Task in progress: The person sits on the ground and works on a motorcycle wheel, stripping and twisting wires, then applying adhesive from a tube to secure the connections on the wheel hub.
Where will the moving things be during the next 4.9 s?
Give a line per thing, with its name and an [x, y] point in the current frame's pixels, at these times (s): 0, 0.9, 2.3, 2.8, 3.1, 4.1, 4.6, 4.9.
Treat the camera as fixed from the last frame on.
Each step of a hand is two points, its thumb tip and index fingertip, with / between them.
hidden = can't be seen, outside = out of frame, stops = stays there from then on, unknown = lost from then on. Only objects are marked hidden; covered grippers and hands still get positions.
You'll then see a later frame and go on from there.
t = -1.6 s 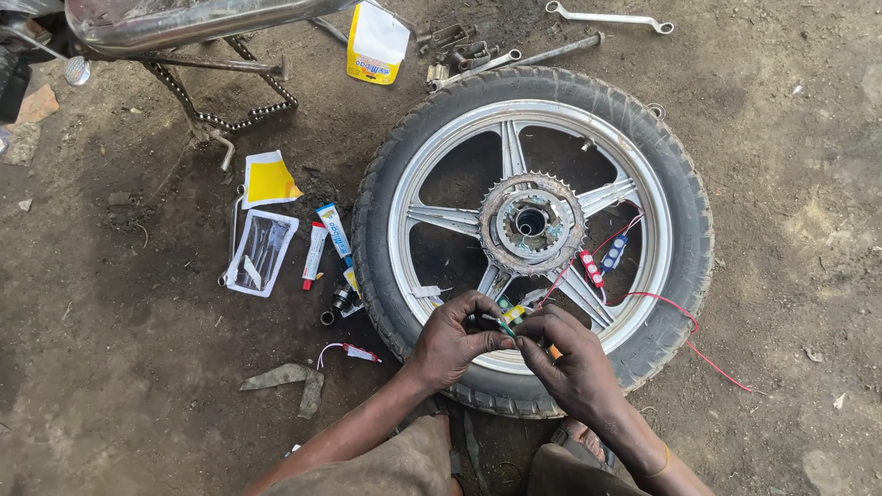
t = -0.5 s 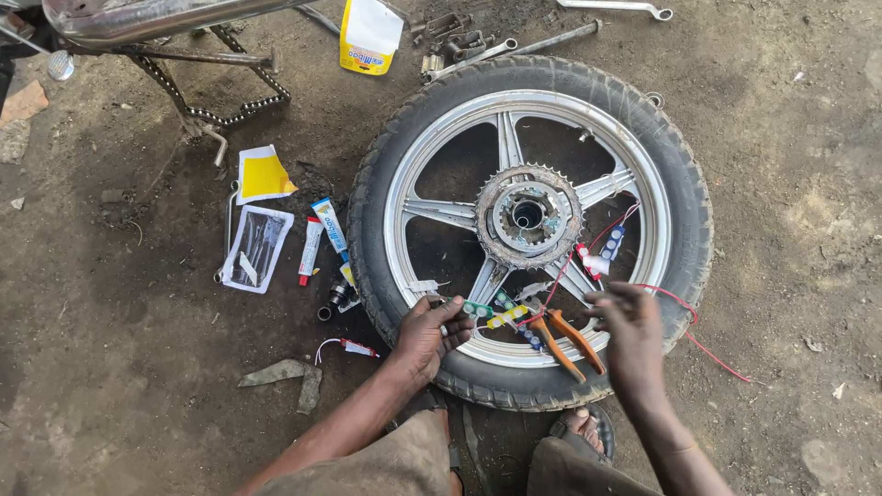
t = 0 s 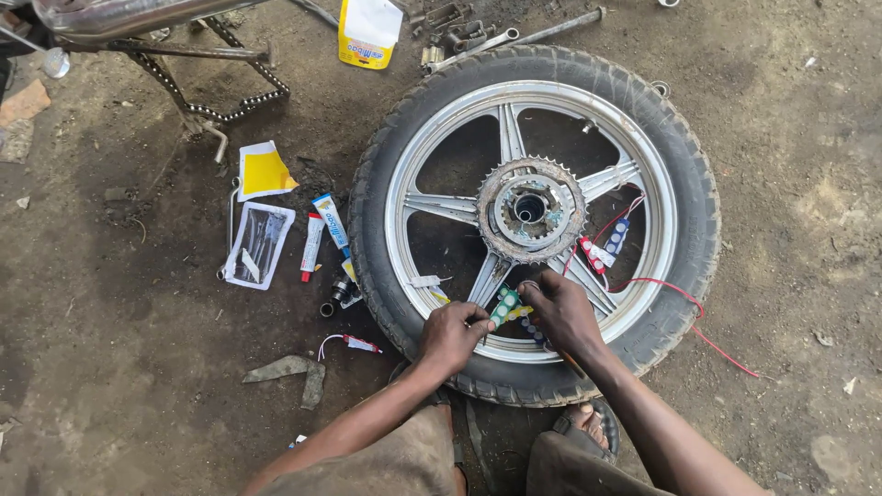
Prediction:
green LED module: [504, 306] [495, 283] [489, 290] [487, 290] [487, 291] [489, 291] [489, 298] [492, 286]
left hand: [491, 322]/[486, 321] [476, 298]/[479, 303] [471, 305]/[471, 314] [470, 307]/[470, 314] [474, 307]/[470, 312] [472, 304]/[470, 311] [471, 299]/[474, 285] [487, 304]/[490, 288]
right hand: [518, 286]/[521, 294] [513, 286]/[526, 277] [496, 287]/[504, 273] [496, 287]/[503, 274] [494, 286]/[504, 274] [488, 294]/[504, 276] [501, 292]/[511, 277] [500, 280]/[511, 279]

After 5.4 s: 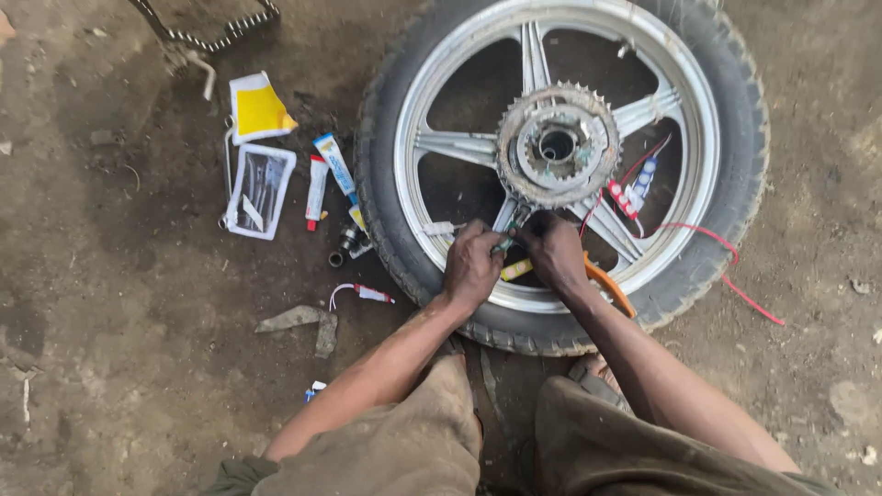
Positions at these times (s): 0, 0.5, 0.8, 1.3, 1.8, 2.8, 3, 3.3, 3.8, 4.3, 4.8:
green LED module: [503, 244] [505, 246] [507, 225] [503, 231] [500, 238] stops
yellow LED module: [517, 270] [517, 270] [517, 270] [572, 238] [587, 223] [552, 299] [593, 246] [593, 230] [606, 243] [624, 233] [603, 233]
blue LED module: [644, 179] [644, 179] [644, 179] [644, 179] [644, 179] outside outside outside outside stops
red LED module: [623, 200] [623, 200] [623, 200] [623, 200] [623, 200] [623, 200] [656, 188] [635, 151] [635, 154] stops
long red wire: [714, 237] [714, 237] [714, 237] [709, 235] [714, 236] [710, 239] [697, 215] [717, 119] [683, 141] [721, 152] [737, 158]
left hand: [500, 255]/[507, 247] [495, 263]/[505, 246] [503, 255]/[502, 246] [551, 254]/[553, 236] [602, 245]/[594, 219] [586, 283]/[558, 290] [606, 253]/[594, 254] [605, 234]/[606, 243] [610, 228]/[609, 224] [623, 212]/[606, 222] [601, 220]/[590, 220]
right hand: [511, 229]/[523, 231] [516, 232]/[525, 234] [526, 236]/[525, 229] [621, 213]/[615, 200] [612, 206]/[612, 198] [625, 158]/[636, 152] [696, 125]/[694, 130] outside [599, 202]/[605, 199] [634, 149]/[643, 144] [632, 139]/[653, 126]

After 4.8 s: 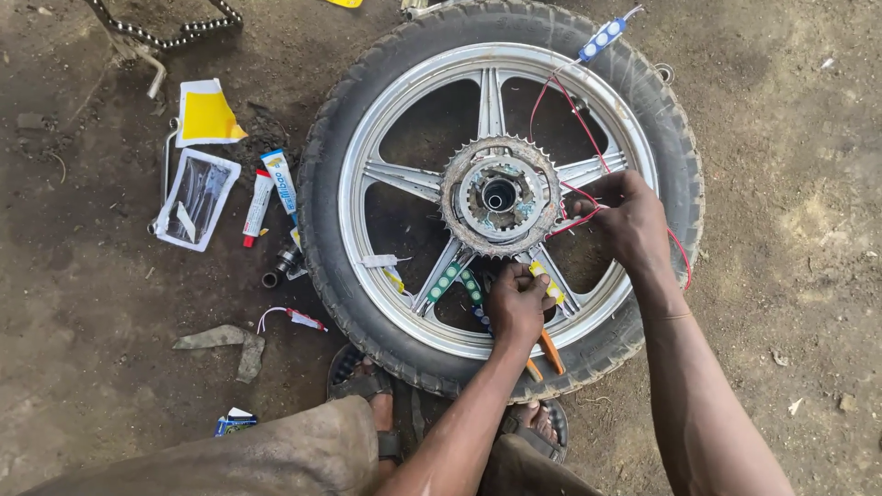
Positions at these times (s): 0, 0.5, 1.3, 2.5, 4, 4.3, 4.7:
yellow LED module: [547, 284] [539, 278] [541, 260] [540, 286] stops
red LED module: [576, 220] [570, 213] [556, 244] stops
long red wire: [670, 231] [614, 190] [631, 207] stops
left hand: [543, 274]/[534, 271] [530, 273]/[524, 268] [524, 268]/[525, 257] [535, 277]/[538, 267] [538, 287]/[539, 270] stops
right hand: [575, 201]/[597, 190] [587, 213]/[595, 200] [544, 273]/[545, 258] [546, 295]/[549, 285] [547, 302]/[551, 298] [553, 304]/[554, 305] [555, 311]/[556, 311]

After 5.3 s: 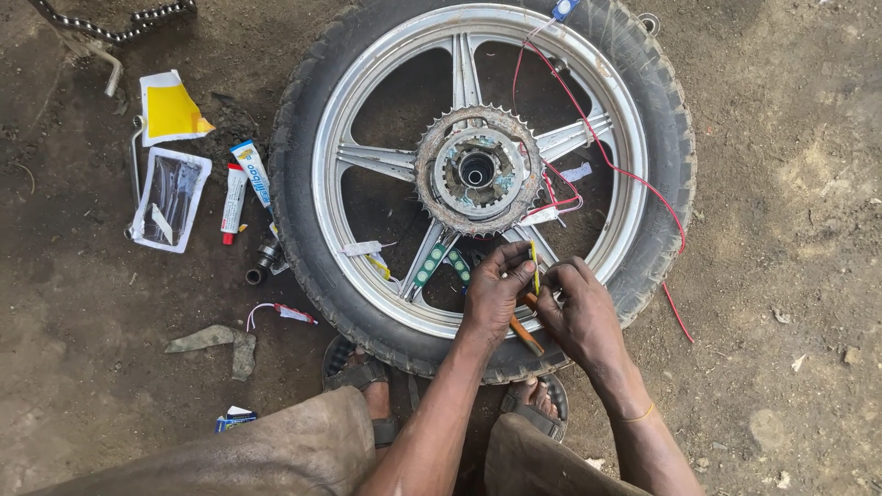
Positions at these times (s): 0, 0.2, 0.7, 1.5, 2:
yellow LED module: [535, 269] [536, 268] [535, 270] [542, 295] [541, 281]
red LED module: [540, 215] [540, 215] [540, 215] [540, 215] [557, 228]
left hand: [535, 262]/[530, 245] [537, 264]/[532, 247] [531, 263]/[531, 247] [495, 255]/[497, 252] [480, 257]/[484, 257]
right hand: [545, 289]/[549, 291] [546, 291]/[549, 292] [543, 290]/[545, 292] [564, 307]/[553, 294] [571, 210]/[572, 192]

